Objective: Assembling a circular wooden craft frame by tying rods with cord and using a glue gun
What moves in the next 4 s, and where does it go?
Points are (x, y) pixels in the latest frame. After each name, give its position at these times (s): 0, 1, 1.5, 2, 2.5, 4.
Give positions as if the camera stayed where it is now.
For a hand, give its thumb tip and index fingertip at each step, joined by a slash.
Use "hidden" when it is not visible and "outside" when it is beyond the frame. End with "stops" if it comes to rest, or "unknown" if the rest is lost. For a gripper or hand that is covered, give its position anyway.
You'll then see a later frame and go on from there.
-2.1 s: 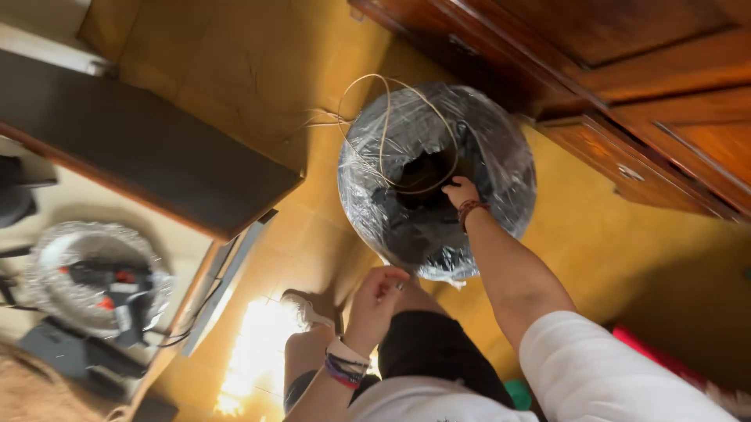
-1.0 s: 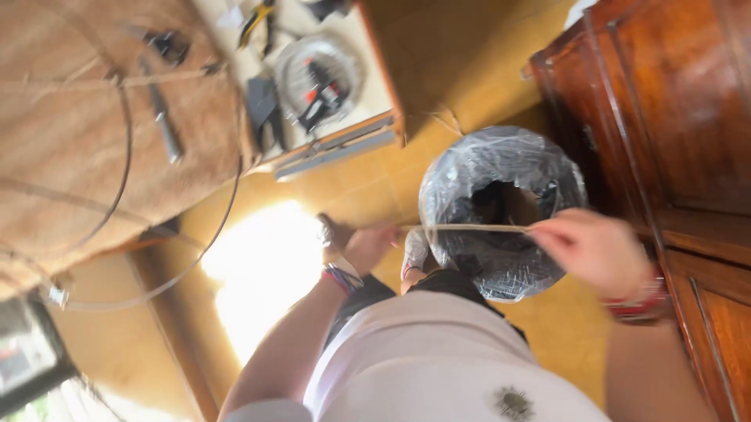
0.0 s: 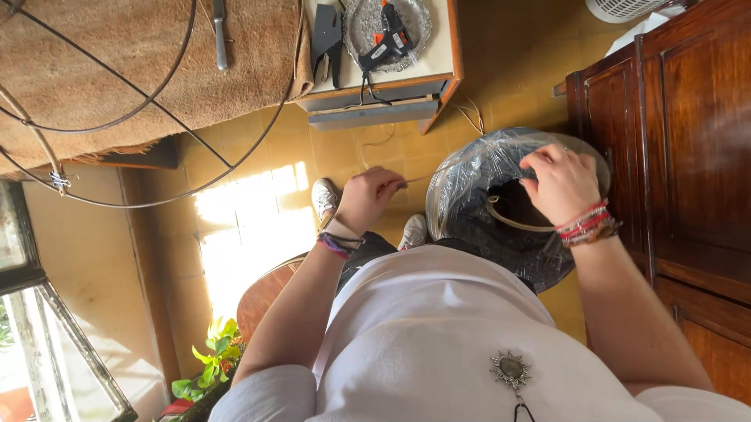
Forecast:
length of beige cord: (493, 211) (479, 139) (458, 168) (475, 194) (479, 172) (456, 162)
left hand: (399, 180)/(404, 181) (350, 193)/(343, 186) (356, 186)/(357, 177) (475, 201)/(479, 177) (374, 197)/(367, 189) (349, 183)/(349, 190)
right hand: (528, 183)/(526, 168) (566, 187)/(566, 188) (562, 187)/(557, 185) (488, 193)/(488, 196) (556, 196)/(554, 199) (580, 189)/(576, 189)

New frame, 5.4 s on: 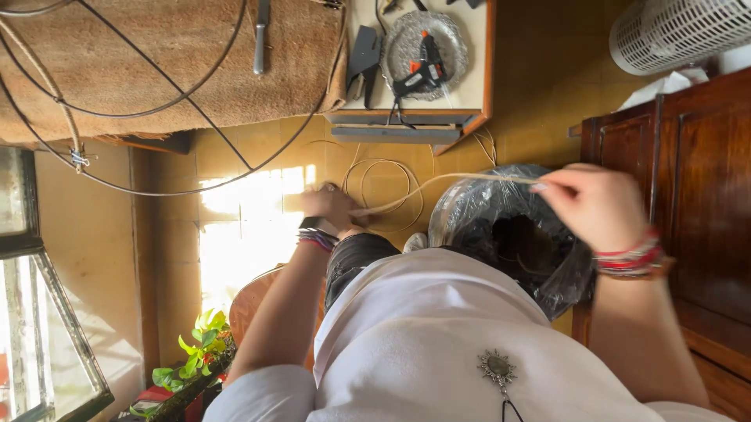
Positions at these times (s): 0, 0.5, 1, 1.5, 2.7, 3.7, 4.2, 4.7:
length of beige cord: (452, 177) (337, 124) (277, 81) (289, 81) (534, 136) (160, 90) outside outside
black-handled scissors: hidden outside outside outside (618, 152) (316, 46) (250, 21) (250, 21)
left hand: (355, 195)/(341, 192) (313, 141)/(319, 149) (256, 89)/(265, 101) (259, 59)/(270, 74) (529, 126)/(534, 139) (167, 114)/(170, 84) outside outside
right hand: (537, 187)/(534, 186) (374, 106)/(366, 96) outside outside (557, 174)/(567, 163) (309, 94)/(323, 69) (143, 44)/(125, 30) outside

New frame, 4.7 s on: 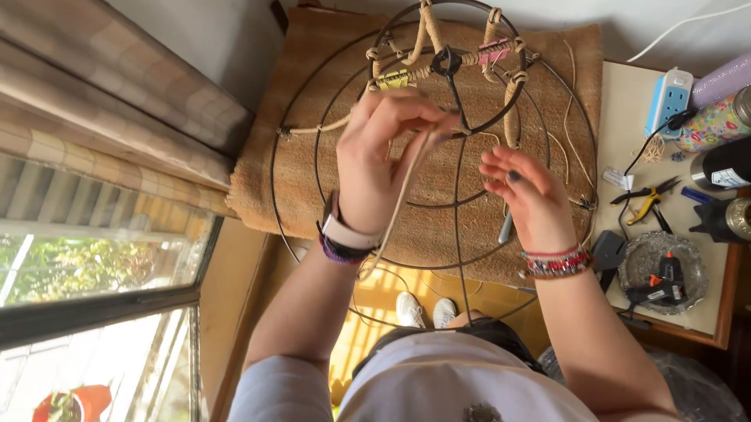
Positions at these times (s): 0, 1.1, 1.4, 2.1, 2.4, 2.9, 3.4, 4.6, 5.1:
length of beige cord: (406, 182) (438, 122) (431, 123) (422, 112) (416, 123) (436, 111) (418, 128) (425, 136) (424, 161)
left hand: (438, 126)/(437, 113) (459, 67)/(463, 65) (453, 69)/(461, 68) (454, 75)/(459, 71) (437, 86)/(455, 74) (406, 137)/(416, 117) (369, 137)/(415, 145) (415, 193)/(409, 171) (402, 206)/(399, 185)
right hand: (508, 177)/(495, 153) (469, 123)/(466, 100) (464, 130)/(463, 107) (463, 127)/(455, 99) (465, 126)/(454, 100) (474, 133)/(462, 104) (468, 131)/(458, 99) (468, 125)/(455, 98) (470, 125)/(461, 98)

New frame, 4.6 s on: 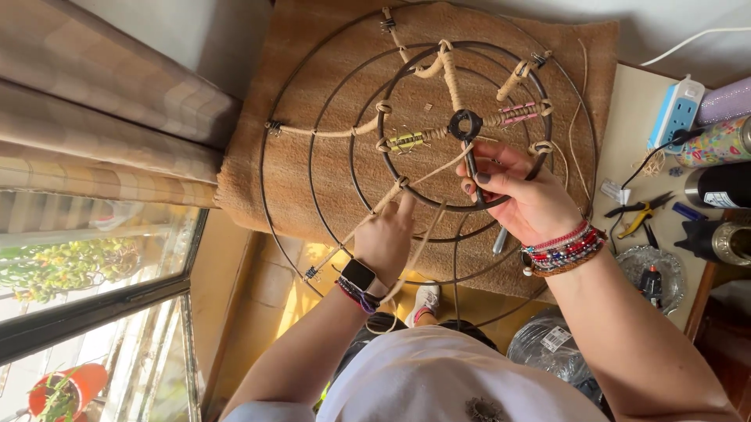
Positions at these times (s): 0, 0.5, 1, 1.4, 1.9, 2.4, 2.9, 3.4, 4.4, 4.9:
length of beige cord: (432, 175) (430, 202) (414, 203) (417, 217) (437, 169) (425, 180) (404, 192) (431, 202) (439, 217) (439, 216)
left hand: (417, 225)/(412, 202) (403, 237)/(401, 215) (397, 242)/(373, 249) (458, 244)/(408, 221) (447, 211)/(450, 205) (415, 274)/(417, 275) (423, 261)/(433, 250) (392, 193)/(405, 203) (434, 159)/(444, 156) (482, 151)/(478, 156)
right hand: (480, 178)/(469, 147) (482, 179)/(475, 151) (486, 177)/(476, 148) (484, 177)/(475, 149) (477, 177)/(471, 150) (480, 179)/(472, 149) (481, 175)/(476, 147) (479, 178)/(471, 150) (486, 181)/(477, 158) (486, 180)/(476, 165)

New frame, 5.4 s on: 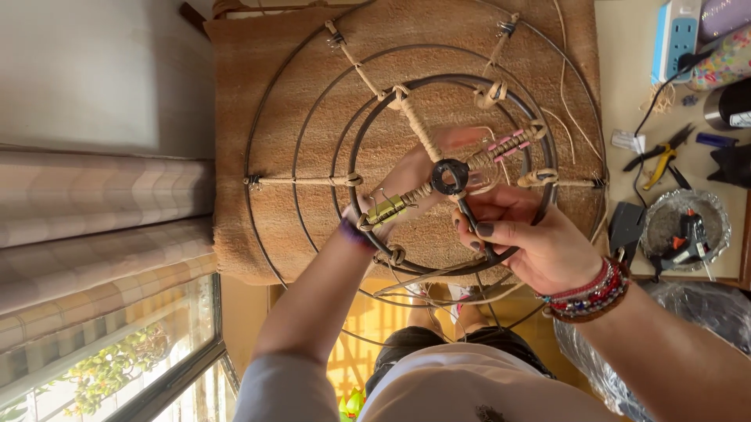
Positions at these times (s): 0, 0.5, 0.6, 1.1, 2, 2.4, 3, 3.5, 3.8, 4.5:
length of beige cord: (452, 275) (477, 325) (484, 323) (505, 226) (498, 216) (506, 223) (483, 253) (463, 253) (451, 259) (467, 261)
left hand: (480, 182)/(481, 136) (470, 204)/(470, 194) (499, 196)/(490, 188) (445, 273)/(434, 270) (435, 244)/(428, 255) (442, 246)/(441, 248) (446, 250)/(436, 245) (458, 238)/(464, 228) (465, 195)/(471, 190) (491, 194)/(467, 197)
right hand: (483, 229)/(463, 208) (482, 227)/(466, 203) (481, 227)/(468, 211) (482, 227)/(459, 198) (484, 231)/(461, 202) (544, 216)/(489, 187) (458, 176)/(442, 192) (455, 194)/(442, 199) (456, 186)/(447, 198) (507, 194)/(496, 202)

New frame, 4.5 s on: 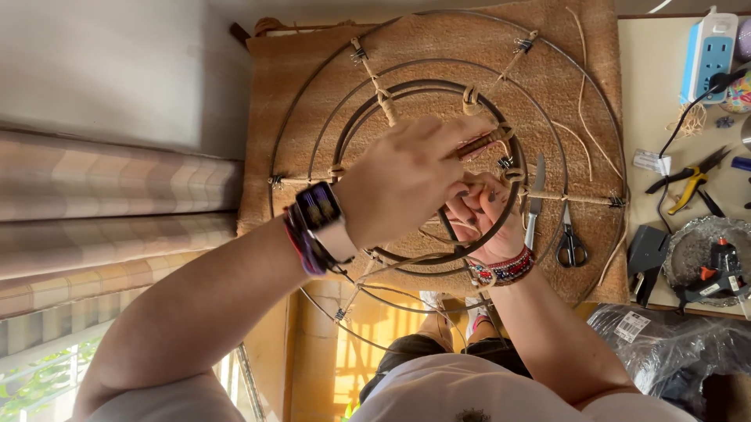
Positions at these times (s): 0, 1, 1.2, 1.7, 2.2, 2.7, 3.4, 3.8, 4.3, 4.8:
length of beige cord: (440, 252) (467, 257) (458, 249) (449, 240) (438, 220) (422, 208) (438, 205) (452, 196) (453, 198) (483, 215)
left hand: (462, 188)/(440, 190) (456, 195)/(452, 206) (451, 208)/(441, 213) (436, 205)/(427, 223) (415, 284)/(392, 262) (396, 273)/(388, 261) (408, 298)/(431, 247) (431, 255)/(435, 204) (441, 260)/(447, 244) (468, 225)/(474, 211)
right hand: (485, 192)/(474, 200) (499, 228)/(488, 223) (473, 215)/(460, 223) (445, 201)/(443, 221) (461, 206)/(446, 219) (461, 192)/(467, 221) (452, 192)/(441, 197) (473, 181)/(469, 195) (471, 196)/(463, 207) (479, 185)/(469, 192)

